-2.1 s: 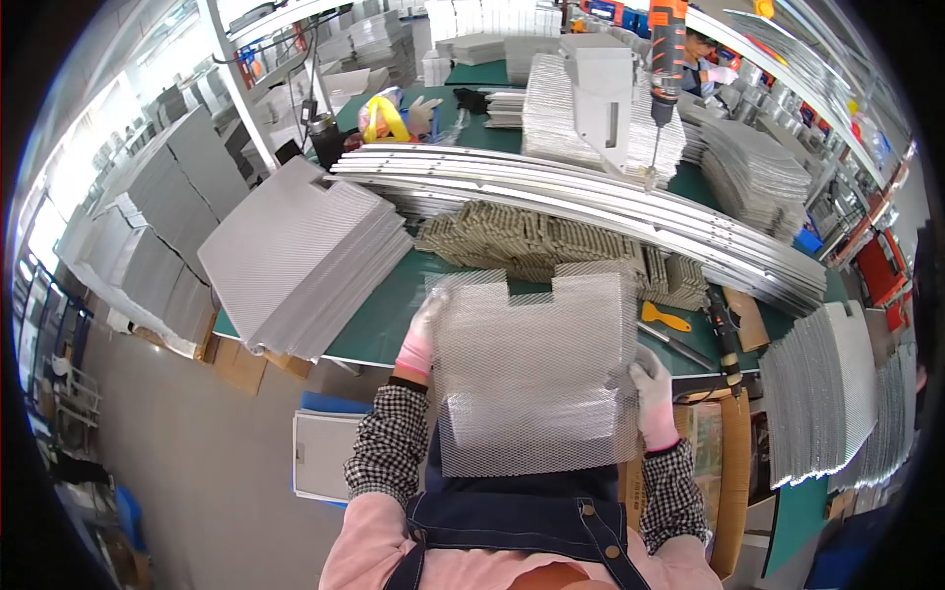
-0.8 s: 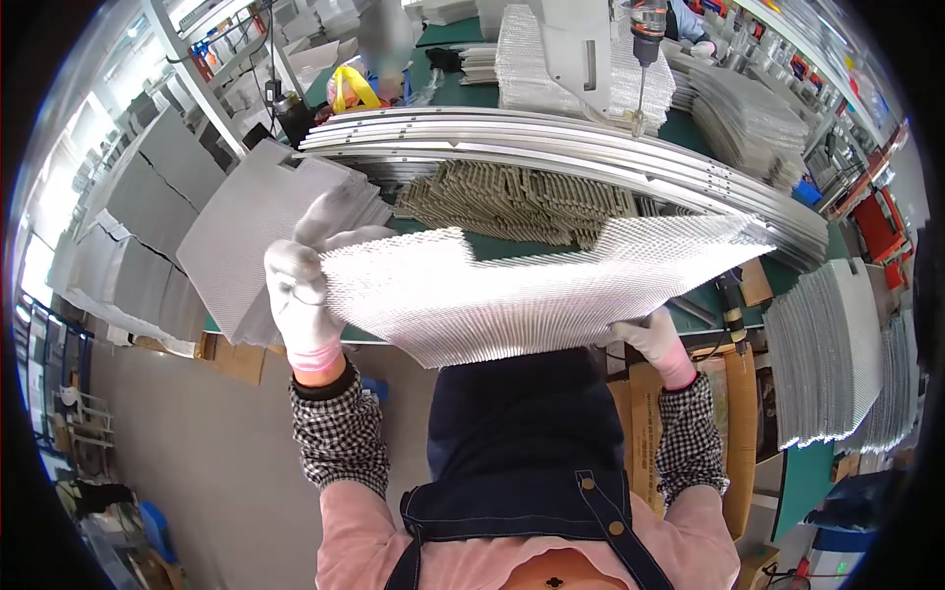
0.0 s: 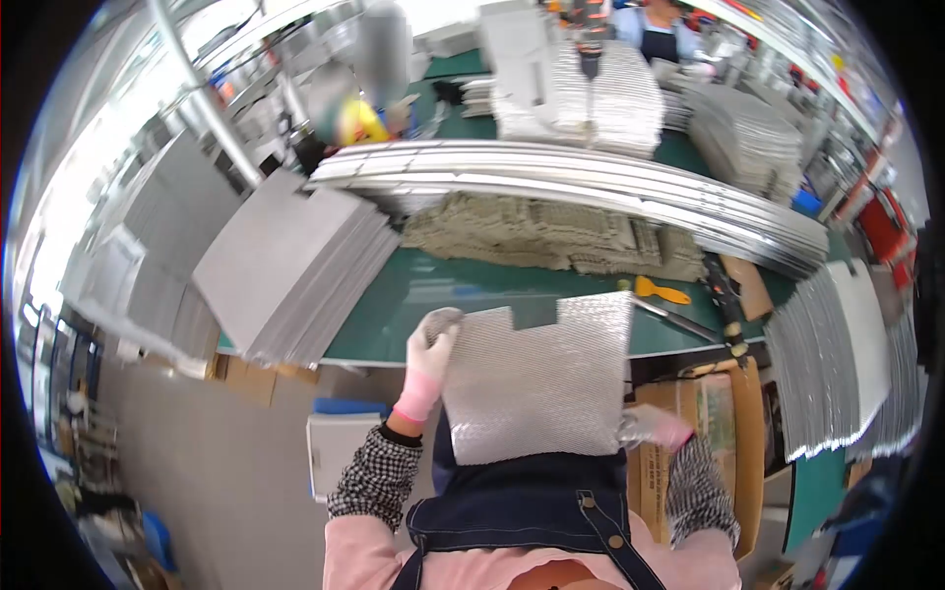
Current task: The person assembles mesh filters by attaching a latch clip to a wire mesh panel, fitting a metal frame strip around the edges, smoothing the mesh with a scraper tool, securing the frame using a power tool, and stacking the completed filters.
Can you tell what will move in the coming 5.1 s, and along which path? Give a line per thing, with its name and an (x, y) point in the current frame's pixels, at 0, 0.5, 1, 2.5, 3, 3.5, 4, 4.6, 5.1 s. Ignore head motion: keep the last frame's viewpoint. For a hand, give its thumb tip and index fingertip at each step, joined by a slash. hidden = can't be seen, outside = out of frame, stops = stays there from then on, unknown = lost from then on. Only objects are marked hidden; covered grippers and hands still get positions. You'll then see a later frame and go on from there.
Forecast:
beige latch clip: hidden hidden (552, 278) (541, 306) (544, 305) (555, 309) (570, 308) (534, 306) (547, 302)
left hand: (454, 328)/(458, 316) (459, 315)/(463, 306) (461, 326)/(466, 310) (531, 326)/(514, 305) (512, 302)/(515, 282) (522, 318)/(527, 292) (549, 328)/(550, 310) (518, 322)/(504, 305) (444, 262)/(465, 269)
right hand: (617, 436)/(613, 432) (621, 257)/(625, 234) (569, 285)/(568, 283) (559, 300)/(553, 292) (584, 312)/(569, 295) (585, 320)/(583, 303) (584, 317)/(586, 305) (551, 308)/(535, 293) (674, 204)/(673, 203)

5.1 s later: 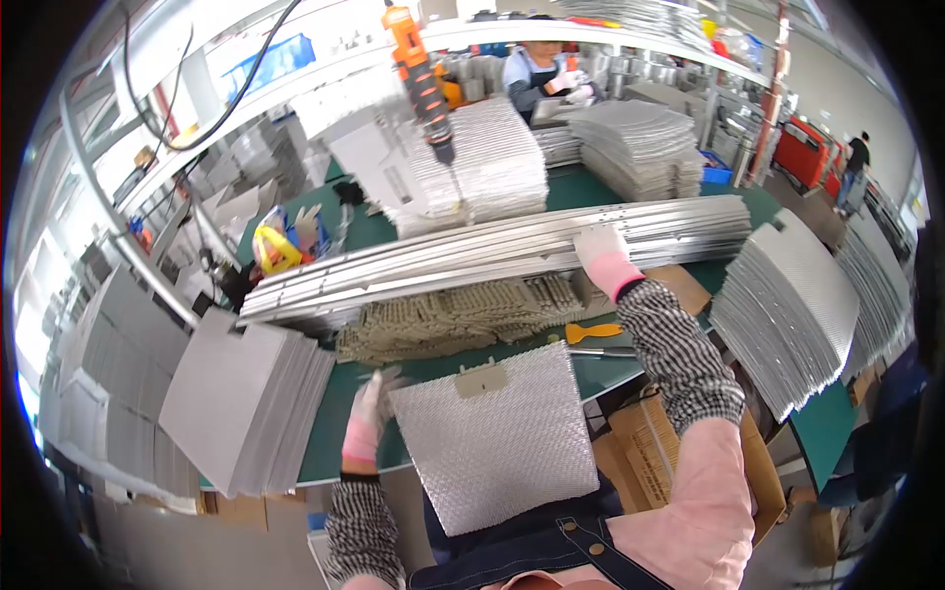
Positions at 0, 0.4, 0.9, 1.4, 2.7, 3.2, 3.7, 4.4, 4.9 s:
silver wire mesh panel: (499, 440) (501, 434) (491, 449) (488, 471) (481, 477) (482, 473) (485, 461) (443, 450) (481, 450)
beige latch clip: (481, 381) (479, 381) (484, 388) (497, 414) (484, 437) (479, 434) (460, 424) (391, 429) (457, 395)
aluminum frame strip: hidden (573, 207) (514, 275) (442, 365) (438, 439) (449, 428) (454, 413) (394, 403) (447, 378)
left hand: (375, 373)/(398, 372) (365, 384)/(399, 380) (398, 403)/(410, 397) (408, 439)/(412, 423) (406, 472)/(396, 456) (389, 468)/(374, 456) (409, 448)/(397, 430) (347, 454)/(343, 450) (380, 448)/(384, 447)
right hand: (577, 246)/(576, 244) (606, 209)/(600, 200) (685, 271)/(685, 266) (510, 364)/(515, 350) (490, 429)/(490, 415) (564, 392)/(565, 379) (549, 378)/(551, 361) (527, 441)/(520, 427) (570, 438)/(564, 431)

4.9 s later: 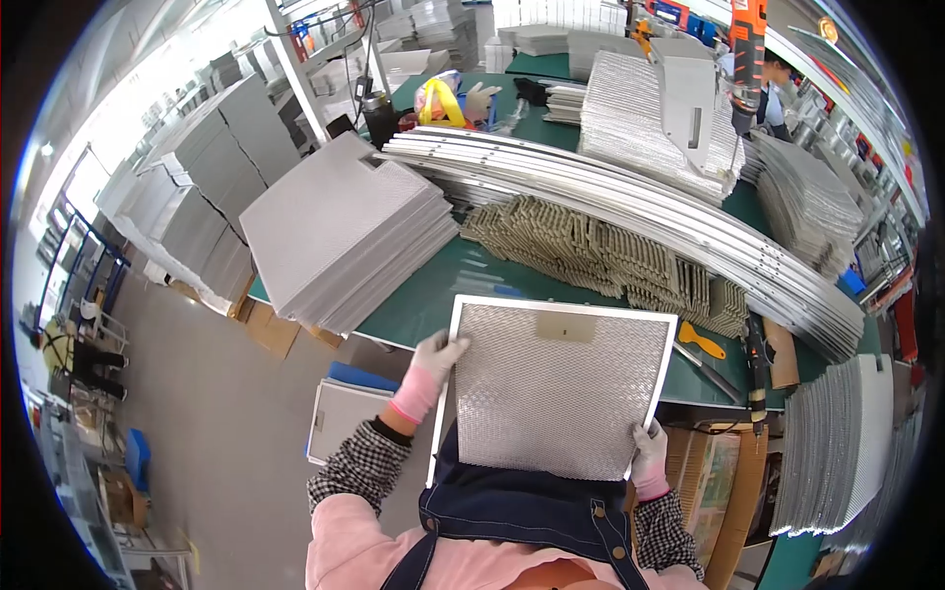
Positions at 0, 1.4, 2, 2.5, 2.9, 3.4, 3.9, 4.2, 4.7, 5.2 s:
silver wire mesh panel: (555, 391) (531, 276) (518, 402) (507, 405) (505, 407) (524, 418) (449, 407) (450, 365) (581, 349) (571, 402)
beige latch clip: (565, 327) (483, 190) (416, 404) (404, 412) (398, 419) (407, 425) (373, 463) (427, 450) (562, 404) (577, 481)
aluminum frame strip: (565, 307) (477, 171) (397, 402) (386, 410) (383, 420) (392, 428) (366, 475) (393, 447) (561, 409) (581, 490)
left hand: (467, 339)/(467, 340) (480, 408)/(478, 400) (487, 304)/(480, 289) (502, 325)/(509, 313) (510, 334)/(513, 319) (596, 365)/(603, 347) (440, 331)/(439, 315) (341, 284)/(350, 257) (436, 290)/(442, 313) (571, 308)/(597, 249)
right hand: (632, 427)/(628, 417) (628, 257)/(618, 250) (593, 337)/(589, 322) (548, 325)/(552, 319) (610, 324)/(620, 331) (630, 362)/(638, 380) (599, 454)/(618, 450) (567, 392)/(583, 355) (733, 356)/(722, 346) (645, 310)/(639, 308)

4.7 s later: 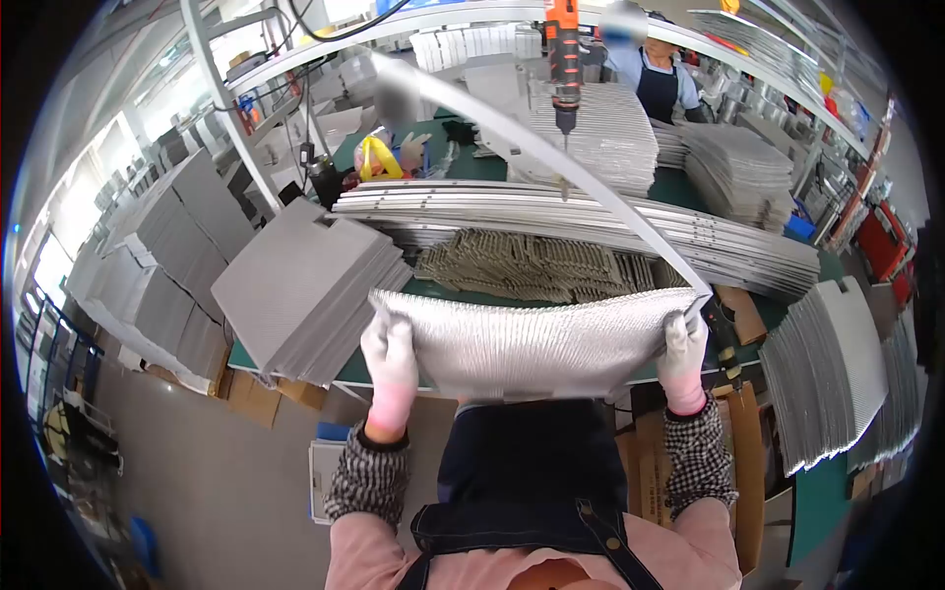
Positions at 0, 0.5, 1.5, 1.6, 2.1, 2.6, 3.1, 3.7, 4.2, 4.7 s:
silver wire mesh panel: (532, 342) (536, 392) (563, 411) (557, 412) (546, 410) (555, 410) (552, 411) (545, 408) (562, 410) (470, 298)
beige latch clip: (527, 394) (562, 461) hidden hidden (546, 467) (544, 466) (538, 464) (554, 465) (557, 467) (362, 288)
aluminum frame strip: (527, 398) (568, 469) (475, 433) (470, 431) (547, 473) (544, 472) (539, 469) (554, 470) (558, 471) (348, 284)
small hammer: hidden hidden hidden hidden hidden hidden hidden (637, 331) (637, 331) (679, 349)
left hand: (398, 317)/(406, 337) (515, 309)/(522, 252) (539, 354)/(540, 340) (540, 347)/(536, 337) (508, 369)/(504, 336) (498, 375)/(490, 346) (485, 389)/(494, 368) (466, 351)/(461, 338) (472, 338)/(480, 337) (552, 248)/(544, 233)
right hand: (676, 316)/(666, 312) (584, 299)/(580, 300) (584, 352)/(581, 332) (554, 352)/(552, 336) (563, 358)/(557, 346) (581, 367)/(552, 351) (586, 375)/(552, 364) (502, 358)/(479, 323) (519, 363)/(502, 334) (630, 333)/(634, 328)

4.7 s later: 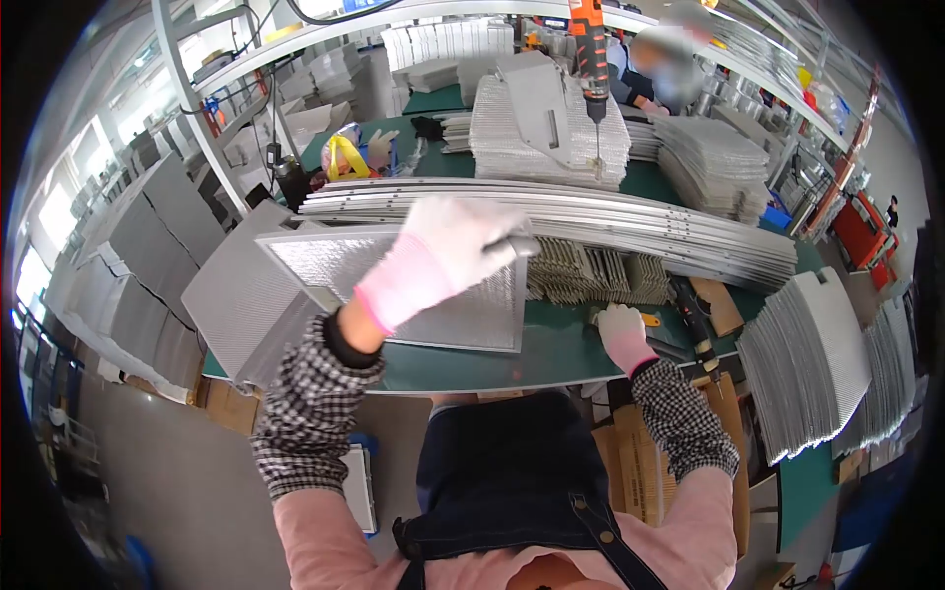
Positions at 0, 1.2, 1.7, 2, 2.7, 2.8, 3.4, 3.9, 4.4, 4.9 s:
silver wire mesh panel: (436, 302) (393, 275) (388, 281) (388, 281) (383, 283) (385, 279) (390, 276) (371, 294) (380, 382) (493, 382)
beige latch clip: (325, 296) (319, 286) (316, 296) (316, 295) (313, 294) (314, 292) (318, 292) (308, 305) (326, 318) (507, 348)
aluminum frame strip: (310, 292) (305, 285) (303, 298) (301, 294) (299, 293) (300, 291) (303, 291) (293, 307) (313, 309) (501, 333)
small hammer: (654, 344) (543, 212) (577, 344) stops
orange power screwdriver with gray screw feeder: (591, 56) (591, 56) (591, 56) (532, 44) outside outside outside (520, 65) (573, 120) (522, 159)
left hand: (519, 248)/(511, 232) (534, 257)/(494, 226) (537, 251)/(502, 228) (534, 243)/(499, 234) (530, 241)/(523, 216) (531, 240)/(524, 214) (532, 257)/(528, 235) (531, 263)/(508, 215) (252, 394)/(259, 367) (409, 351)/(404, 325)
right hand: (604, 328)/(607, 323) (561, 221)/(566, 207) (601, 252)/(603, 242) (528, 25)/(546, 3) outside outside (497, 18)/(448, 14) outside (576, 46)/(547, 35) (533, 97)/(521, 106)

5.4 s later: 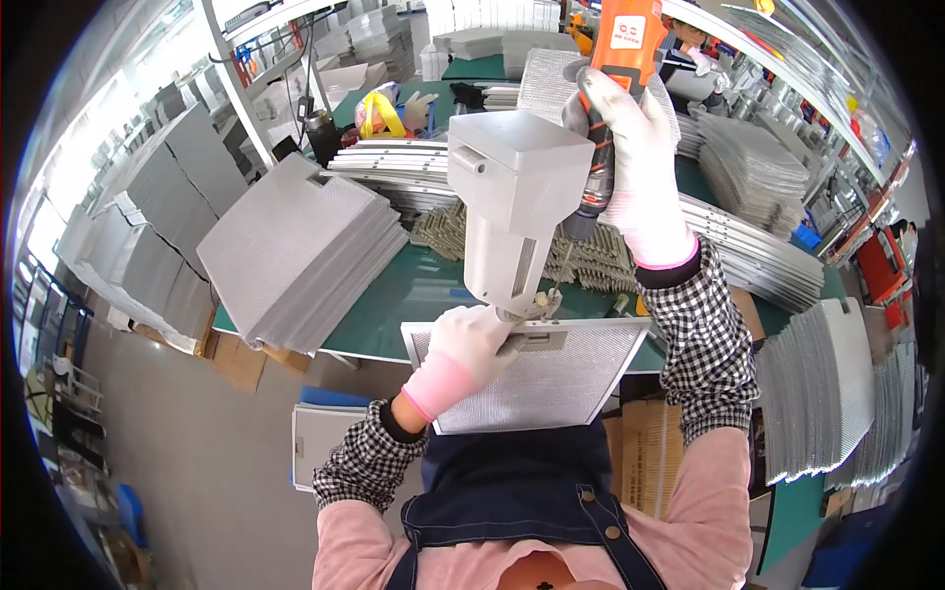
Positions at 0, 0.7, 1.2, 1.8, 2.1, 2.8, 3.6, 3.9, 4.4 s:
silver wire mesh panel: (532, 376) (564, 402) (501, 414) (528, 392) (528, 394) (505, 413) (451, 440) (452, 459) (465, 432)
beige latch clip: (540, 341) hidden hidden (548, 360) (550, 365) hidden hidden hidden hidden
aluminum frame strip: (549, 324) (629, 372) (421, 339) (558, 346) (562, 351) (413, 346) (394, 449) (415, 470) (452, 423)
orange power screwdriver with gray screw feeder: (602, 140) (566, 163) (609, 188) (626, 132) (624, 139) (668, 166) (689, 123) (693, 96) (689, 79)
left hand: (522, 340)/(516, 324) (510, 367)/(527, 336) (518, 380)/(515, 366) (522, 355)/(509, 340) (515, 355)/(509, 347) (521, 374)/(518, 355) (269, 419)/(300, 416) (285, 415)/(322, 429) (301, 383)/(331, 395)
right hand: (595, 78)/(583, 87) (521, 187)/(516, 178) (550, 212)/(542, 188) (590, 115)/(579, 121) (591, 125)/(578, 122) (607, 208)/(579, 187) (659, 102)/(653, 83) (660, 131)/(672, 89) (665, 320)/(662, 303)

